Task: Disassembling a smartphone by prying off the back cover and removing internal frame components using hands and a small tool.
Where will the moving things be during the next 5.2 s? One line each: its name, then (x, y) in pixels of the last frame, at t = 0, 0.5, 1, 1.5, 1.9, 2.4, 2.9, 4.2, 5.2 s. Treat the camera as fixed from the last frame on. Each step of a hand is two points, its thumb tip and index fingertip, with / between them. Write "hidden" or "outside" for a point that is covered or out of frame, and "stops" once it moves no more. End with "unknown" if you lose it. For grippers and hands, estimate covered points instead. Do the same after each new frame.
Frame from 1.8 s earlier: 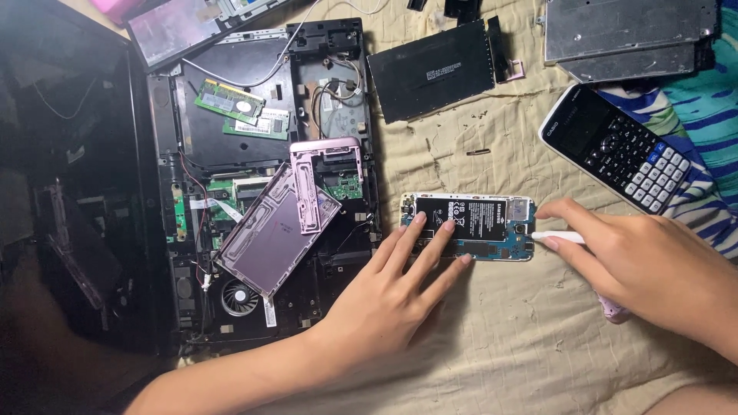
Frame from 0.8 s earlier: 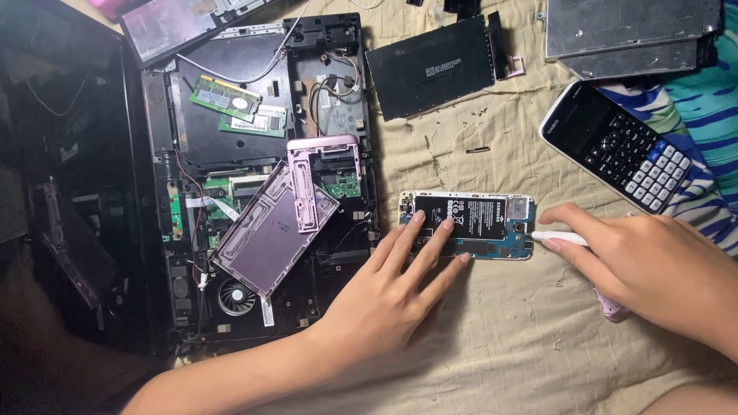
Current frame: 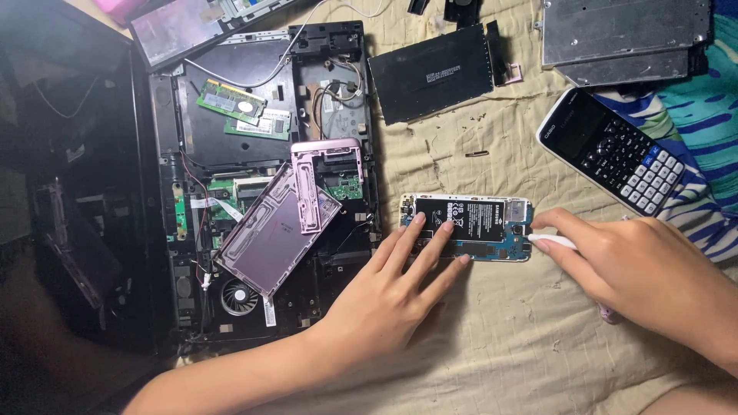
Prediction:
small white screwdriver: (556, 240) (555, 241) (555, 243) (540, 239) (559, 243) (539, 241) (533, 239) (550, 241) (543, 239)
right hand: (546, 251)/(546, 228) (540, 254)/(528, 218) (547, 256)/(529, 222) (549, 242)/(547, 231) (541, 261)/(537, 222) (543, 256)/(531, 229) (542, 240)/(521, 217) (534, 247)/(528, 216) (546, 246)/(520, 218)

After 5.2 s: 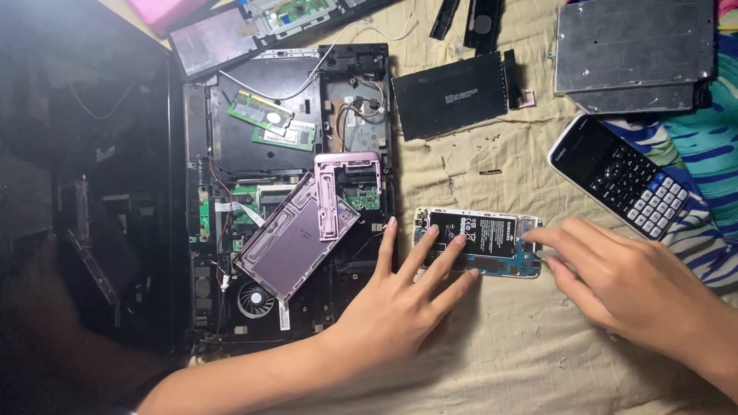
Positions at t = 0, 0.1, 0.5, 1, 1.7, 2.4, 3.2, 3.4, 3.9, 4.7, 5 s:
small white screwdriver: (551, 258) (548, 258) (548, 259) (554, 258) (569, 260) stops
right hand: (554, 265)/(529, 238) (554, 267)/(527, 238) (558, 270)/(540, 243) (551, 271)/(547, 249) (557, 269)/(553, 246) (559, 269)/(542, 231) (552, 263)/(539, 241) (559, 259)/(541, 249) (549, 270)/(538, 238) (551, 270)/(539, 241) (550, 266)/(531, 247)

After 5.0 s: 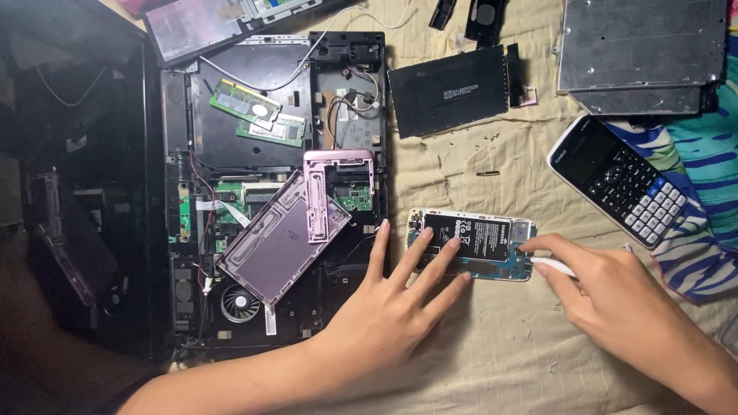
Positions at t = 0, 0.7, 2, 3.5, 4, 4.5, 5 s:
small white screwdriver: (557, 266) (631, 262) (584, 288) stops
pink frame piece with camera cutout and thin rail: (611, 348) (611, 348) (613, 338) (585, 346) (595, 351) (581, 351) (630, 337)
right hand: (543, 270)/(523, 249) (602, 251)/(597, 239) (586, 314)/(610, 295) (594, 380)/(600, 323) (598, 362)/(618, 318) (584, 379)/(595, 343) (629, 361)/(647, 313)

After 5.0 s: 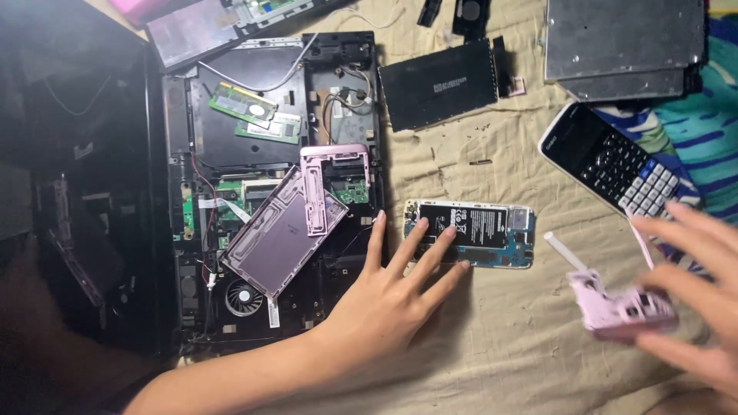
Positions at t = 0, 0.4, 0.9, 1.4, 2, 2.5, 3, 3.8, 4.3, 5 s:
pink frame piece with camera cutout and thin rail: (623, 309) (510, 237) (494, 236) (515, 253) (512, 258) (524, 248) (637, 247) (525, 246) (523, 249) (521, 242)
left hand: (436, 302)/(466, 264) (438, 302)/(470, 263) (439, 301)/(470, 262) (440, 304)/(470, 263) (449, 307)/(473, 276) (444, 304)/(460, 283) (447, 303)/(453, 286) (449, 297)/(454, 283) stops
right hand: (628, 338)/(642, 290) (551, 274)/(571, 259) (523, 252)/(500, 215) (527, 271)/(517, 227) (533, 260)/(521, 234) (541, 263)/(523, 223) (640, 261)/(645, 244) (528, 284)/(522, 204) (523, 272)/(516, 212) (514, 275)/(511, 196)

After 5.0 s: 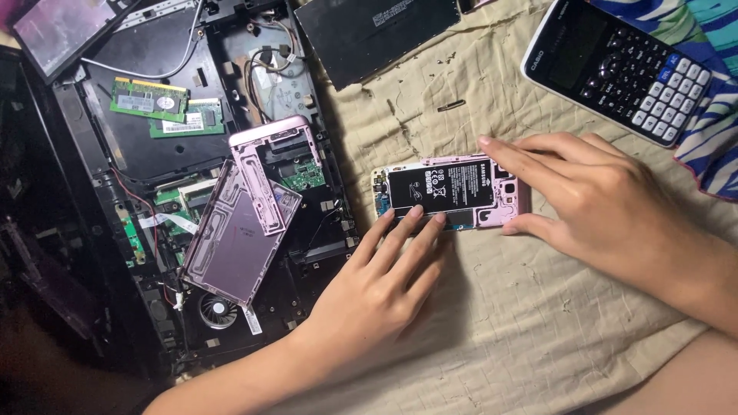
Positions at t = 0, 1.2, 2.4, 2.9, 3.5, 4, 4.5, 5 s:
opened smartphone with black battery: (446, 195) (446, 194) (446, 194) (449, 199) (439, 270) (420, 316) (436, 368) (523, 243)
pink frame piece with camera cutout and thin rail: (507, 196) (505, 192) (504, 188) (511, 196) (499, 312) (471, 360) (445, 407) (590, 266)
left hand: (432, 277)/(437, 257) (435, 278)/(435, 260) (424, 288)/(439, 255) (428, 291)/(446, 251) (455, 337)/(483, 301) (457, 376)/(454, 361) (436, 410)/(464, 381) (424, 296)/(394, 260)
right hand: (506, 234)/(487, 144) (510, 238)/(492, 159) (521, 214)/(506, 160) (519, 179)/(506, 164) (513, 265)/(534, 247) (509, 389)/(471, 318) (476, 393)/(491, 377) (627, 321)/(637, 262)

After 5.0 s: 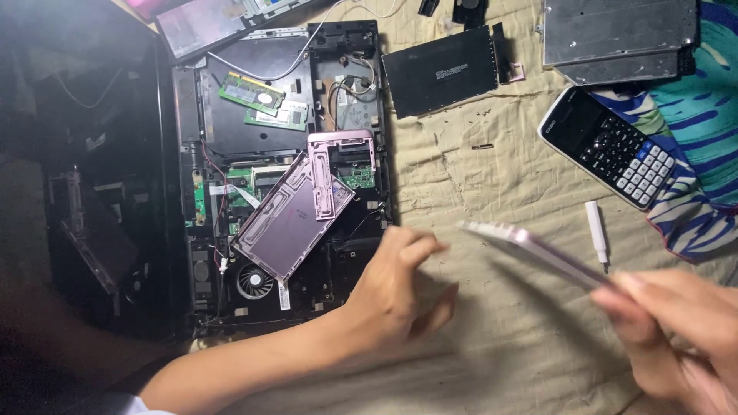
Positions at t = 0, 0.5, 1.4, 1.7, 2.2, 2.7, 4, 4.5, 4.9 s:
opened smartphone with black battery: (533, 254) (456, 239) (443, 235) (445, 237) (448, 229) (453, 219) (453, 224) stops
pink frame piece with camera cutout and thin rail: (582, 274) (457, 294) (444, 281) stops
pink L-shaped frame piece with wide arm: (331, 161) (331, 161) (320, 167) (328, 181) (392, 155) (447, 156) (433, 188) (435, 198) (434, 201)
left hand: (450, 286)/(437, 246) (418, 224)/(442, 198) (436, 243)/(428, 228) (434, 245)/(434, 202) (432, 243)/(415, 258) (395, 210)/(431, 181) (433, 236)/(435, 187) (438, 244)/(443, 201) (436, 247)/(432, 226)
right hand: (608, 318)/(617, 271) (479, 324)/(497, 316) (347, 161)/(334, 136) (354, 158)/(350, 150) (411, 129)/(407, 106) (463, 140)/(469, 115) (450, 155)/(436, 161) (423, 170)/(448, 193) (416, 172)/(422, 187)

